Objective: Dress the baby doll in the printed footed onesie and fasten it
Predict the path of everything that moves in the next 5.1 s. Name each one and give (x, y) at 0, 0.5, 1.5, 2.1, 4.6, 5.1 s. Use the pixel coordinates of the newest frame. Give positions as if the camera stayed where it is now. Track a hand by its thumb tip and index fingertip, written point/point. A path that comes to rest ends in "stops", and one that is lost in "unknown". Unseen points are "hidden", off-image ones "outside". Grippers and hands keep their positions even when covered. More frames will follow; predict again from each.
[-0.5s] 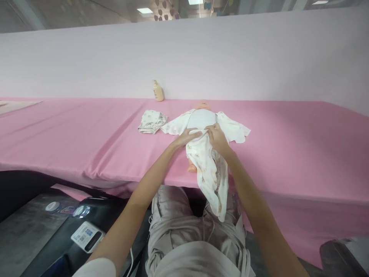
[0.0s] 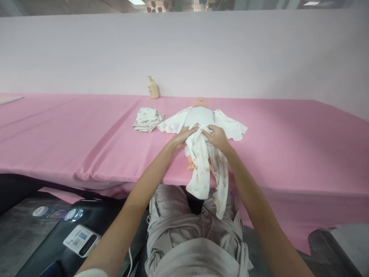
white printed baby pants: (206, 159) (206, 156) (208, 152) (204, 151) (211, 141) (204, 149)
baby doll: (200, 120) (200, 120) (200, 120) (200, 120) hidden (192, 122)
left hand: (201, 129)/(201, 131) (194, 123)/(199, 124) (198, 134)/(200, 128) (197, 132)/(201, 130) unknown
right hand: (205, 131)/(205, 132) (202, 134)/(202, 127) (209, 130)/(207, 121) (202, 144)/(199, 136) (194, 118)/(189, 109) (189, 119)/(190, 119)

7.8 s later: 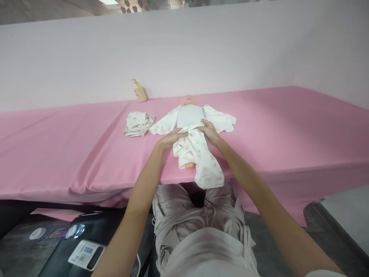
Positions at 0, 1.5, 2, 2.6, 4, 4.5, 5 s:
white printed baby pants: (198, 154) (187, 144) stops
left hand: (190, 135)/(191, 132) (184, 127)/(188, 125) (185, 126)/(187, 126) (184, 126)/(188, 127) (191, 136)/(193, 131) (190, 132)/(192, 131) (189, 137)/(186, 131)
right hand: (195, 127)/(201, 128) (189, 136)/(189, 132) (192, 133)/(191, 131) (190, 137)/(188, 133) (191, 124)/(191, 129) (206, 130)/(202, 120) (204, 123)/(211, 113)

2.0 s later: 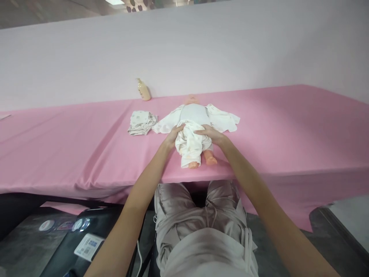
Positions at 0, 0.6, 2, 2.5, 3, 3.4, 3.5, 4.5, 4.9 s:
white printed baby pants: (191, 143) (191, 142) (191, 145) (190, 141) (191, 142) (196, 148) (198, 148) (202, 141) (201, 147)
left hand: (187, 125)/(190, 125) (187, 125)/(191, 126) (193, 136)/(196, 131) (192, 132)/(194, 130) (191, 137)/(189, 131) (197, 143)/(196, 141) (196, 140)/(196, 139) (201, 137)/(201, 124) (201, 133)/(203, 131)
right hand: (194, 132)/(193, 131) (192, 136)/(191, 132) (193, 124)/(194, 129) (208, 129)/(205, 119) (206, 122)/(214, 113) (202, 127)/(202, 116) (201, 129)/(198, 120) (205, 127)/(200, 120) (202, 129)/(200, 123)

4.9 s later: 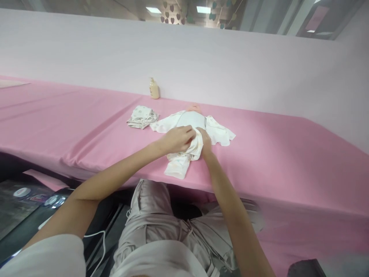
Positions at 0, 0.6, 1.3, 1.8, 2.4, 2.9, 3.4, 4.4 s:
white printed baby pants: (188, 153) (189, 144) (190, 145) (188, 148) (186, 156) (186, 159) (186, 159) (188, 154)
left hand: (190, 140)/(192, 138) (186, 167)/(191, 166) (185, 167)/(188, 162) (174, 165)/(181, 160) (181, 141)/(183, 141) (183, 140)/(187, 141) (188, 145)/(187, 147) (175, 136)/(173, 139)

